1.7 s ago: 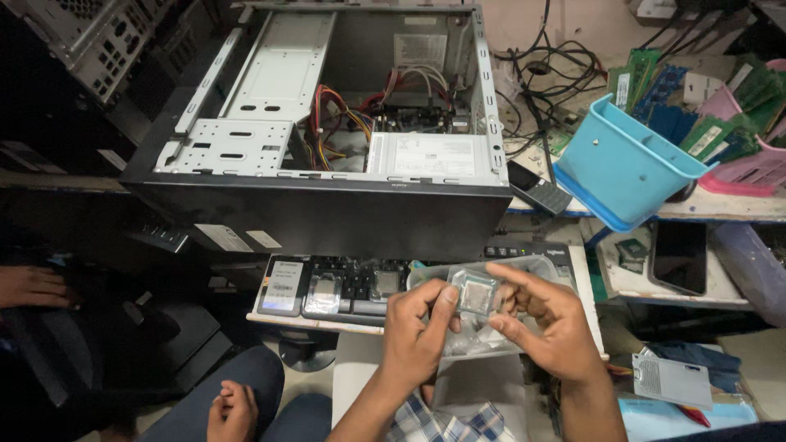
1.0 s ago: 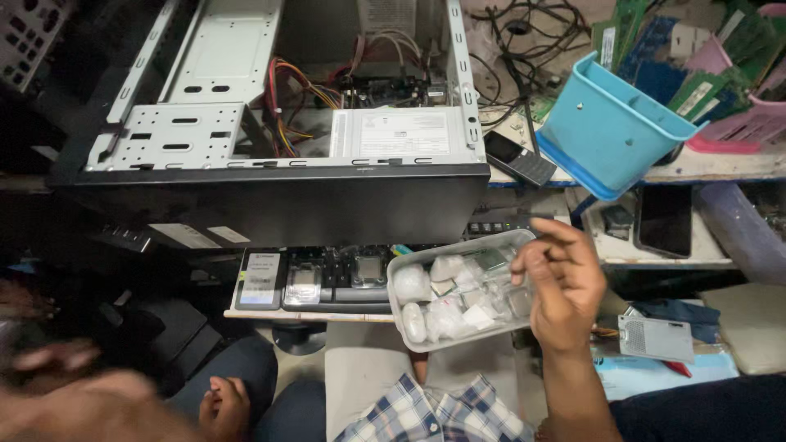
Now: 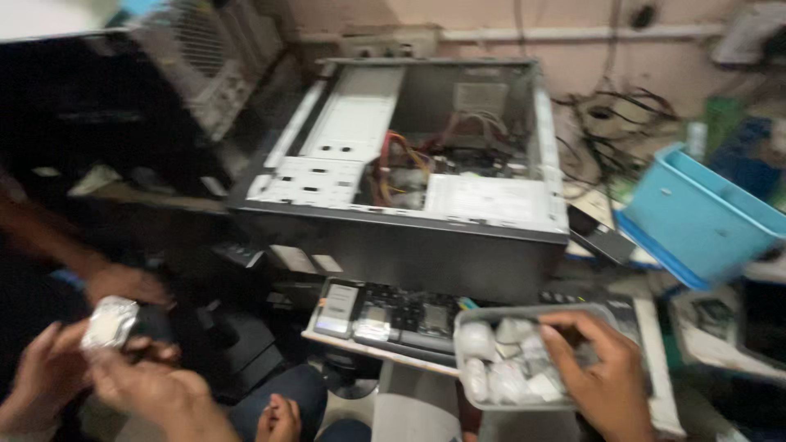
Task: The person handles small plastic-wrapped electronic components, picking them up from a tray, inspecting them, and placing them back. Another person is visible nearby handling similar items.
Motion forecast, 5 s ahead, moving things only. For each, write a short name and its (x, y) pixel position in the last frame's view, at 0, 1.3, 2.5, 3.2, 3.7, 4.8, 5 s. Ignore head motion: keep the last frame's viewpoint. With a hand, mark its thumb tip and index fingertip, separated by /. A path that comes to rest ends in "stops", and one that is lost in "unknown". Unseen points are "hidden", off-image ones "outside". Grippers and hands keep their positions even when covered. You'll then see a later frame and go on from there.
bare silver-topped processor: hidden hidden hidden (527, 330) (528, 331) (744, 334) (720, 327)
translucent plastic tray: (536, 357) (552, 354) (563, 360) (544, 353) stops
left hand: (265, 389)/(263, 381) (506, 339)/(507, 329) (510, 340)/(508, 328) (510, 344)/(509, 342) (505, 346)/(507, 341) (516, 341)/(514, 332) (515, 342)/(515, 333)
right hand: (542, 330)/(544, 319) (509, 356)/(519, 347) (524, 345)/(538, 348) (553, 353)/(550, 336) (551, 354)/(552, 341) (751, 344)/(767, 328) (735, 332)/(736, 319)

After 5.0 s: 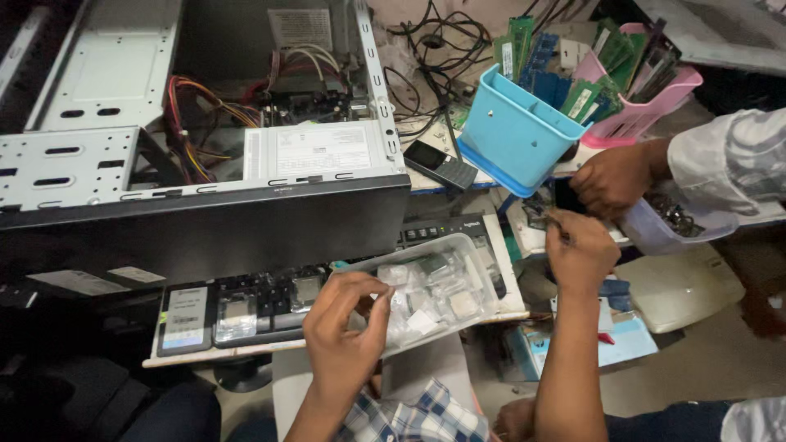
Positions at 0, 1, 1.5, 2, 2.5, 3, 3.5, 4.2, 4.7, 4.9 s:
processor in clear plastic case: hidden (399, 269) (397, 275) (390, 272) (392, 267) (394, 268) (395, 270) (332, 280) stops
left hand: (385, 293)/(382, 285) (368, 287)/(363, 277) (384, 288)/(381, 279) (367, 280)/(363, 254) (368, 294)/(357, 248) (370, 291)/(360, 248) (370, 291)/(362, 248) (329, 295)/(314, 277) stops
right hand: (552, 222)/(552, 211) (436, 272)/(441, 248) (426, 266)/(421, 255) (422, 272)/(413, 243) (425, 269)/(416, 235) (427, 272)/(419, 238) (426, 278)/(417, 237) (427, 255)/(427, 237) (420, 291)/(420, 267) (388, 311)/(391, 277)

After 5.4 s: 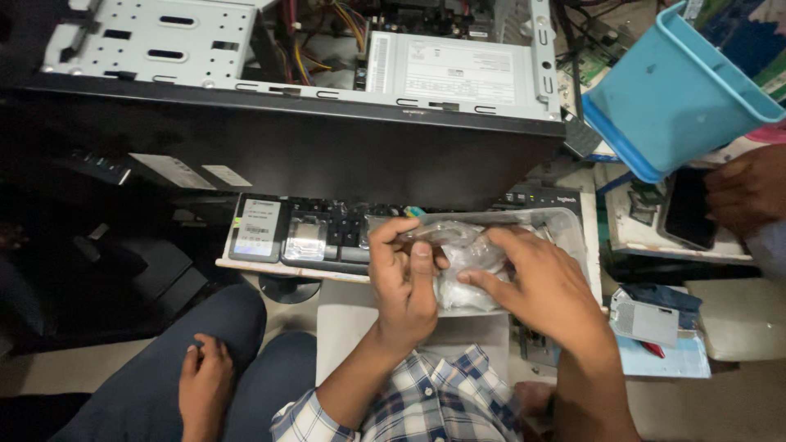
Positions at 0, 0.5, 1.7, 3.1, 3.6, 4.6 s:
processor in clear plastic case: (432, 232) (456, 225) (364, 224) stops
empty clear plastic clamshell: (476, 254) (485, 246) (510, 233) (468, 252) stops
left hand: (425, 247)/(416, 222) (437, 242)/(433, 221) (355, 241)/(336, 236) (485, 255)/(471, 229) stops
right hand: (464, 276)/(489, 235) (471, 268)/(483, 243) (496, 244)/(510, 217) (507, 259)/(511, 219) (519, 266)/(538, 237) (546, 292)/(546, 255)

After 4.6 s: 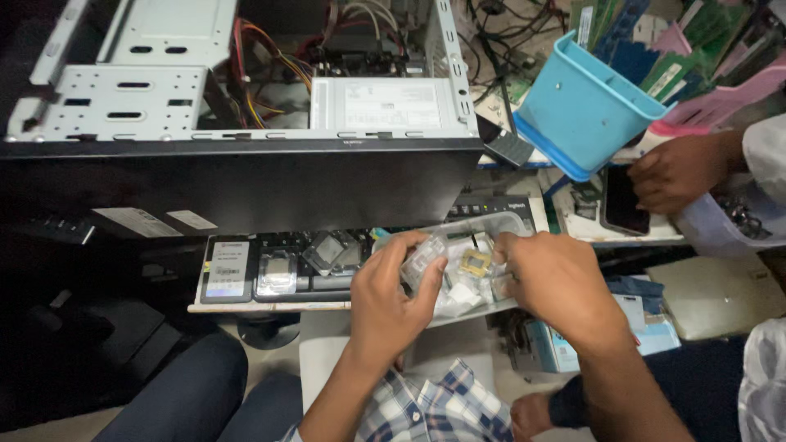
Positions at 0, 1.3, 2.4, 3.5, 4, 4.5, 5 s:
empty clear plastic clamshell: (424, 260) (433, 263) (378, 260) (380, 261) (377, 260) (379, 261) (372, 263)
green processor with gold contacts: hidden (569, 235) (571, 198) stops
left hand: (440, 262)/(425, 242) (446, 263)/(431, 243) (369, 273)/(351, 252) (372, 271)/(361, 251) (369, 271)/(362, 251) (370, 276)/(359, 253) (362, 280)/(355, 253)
right hand: (504, 289)/(500, 256) (583, 216)/(605, 213) (540, 256)/(537, 245) (454, 290)/(432, 273) (481, 285)/(461, 281) (426, 287)/(426, 261) (466, 250)/(468, 242)

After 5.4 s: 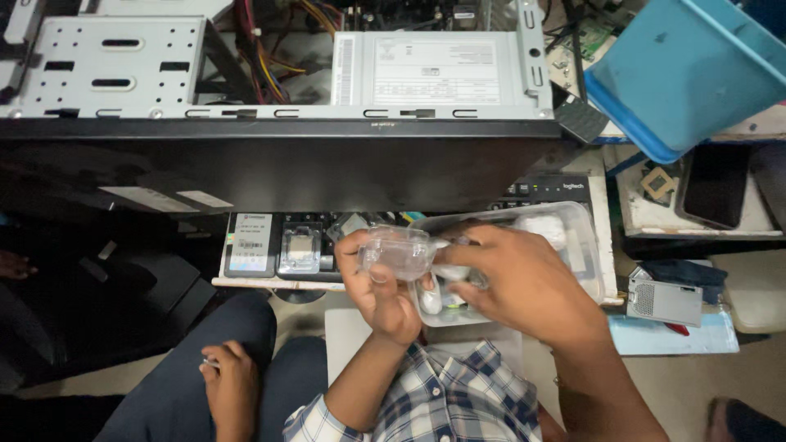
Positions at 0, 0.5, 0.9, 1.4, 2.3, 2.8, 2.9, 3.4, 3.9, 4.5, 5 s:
white wrapped packet with writing: hidden (437, 257) (443, 250) (453, 250) (441, 265) hidden hidden hidden hidden hidden hidden
white wrapped packet: hidden (430, 298) (430, 298) (430, 298) (430, 298) (430, 298) (430, 298) (432, 302) (459, 251) (461, 260) (465, 260)
right hand: (463, 293)/(446, 262) (463, 283)/(456, 252) (457, 263)/(450, 238) (474, 241)/(452, 229) (450, 268)/(443, 252) (451, 277)/(438, 251) (448, 277)/(437, 248) (446, 307)/(431, 285) (472, 268)/(484, 250) (479, 263)/(498, 267) (482, 264)/(501, 265)

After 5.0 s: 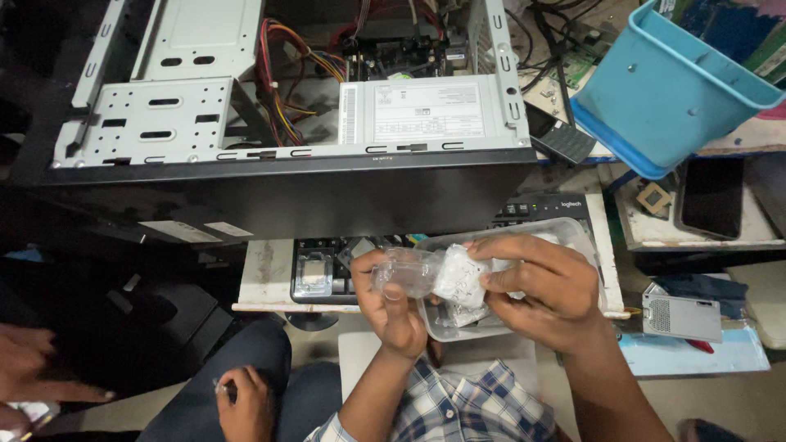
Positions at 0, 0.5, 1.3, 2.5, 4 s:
white wrapped packet with red mark: (532, 248) (532, 248) (532, 248) hidden (517, 235)
left hand: (391, 289)/(386, 255) (377, 282)/(379, 254) (396, 296)/(386, 264) (397, 299)/(385, 265) (407, 297)/(396, 265)
right hand: (479, 281)/(495, 280) (485, 273)/(492, 263) (503, 285)/(501, 271) (524, 303)/(492, 259) (538, 230)/(522, 206)

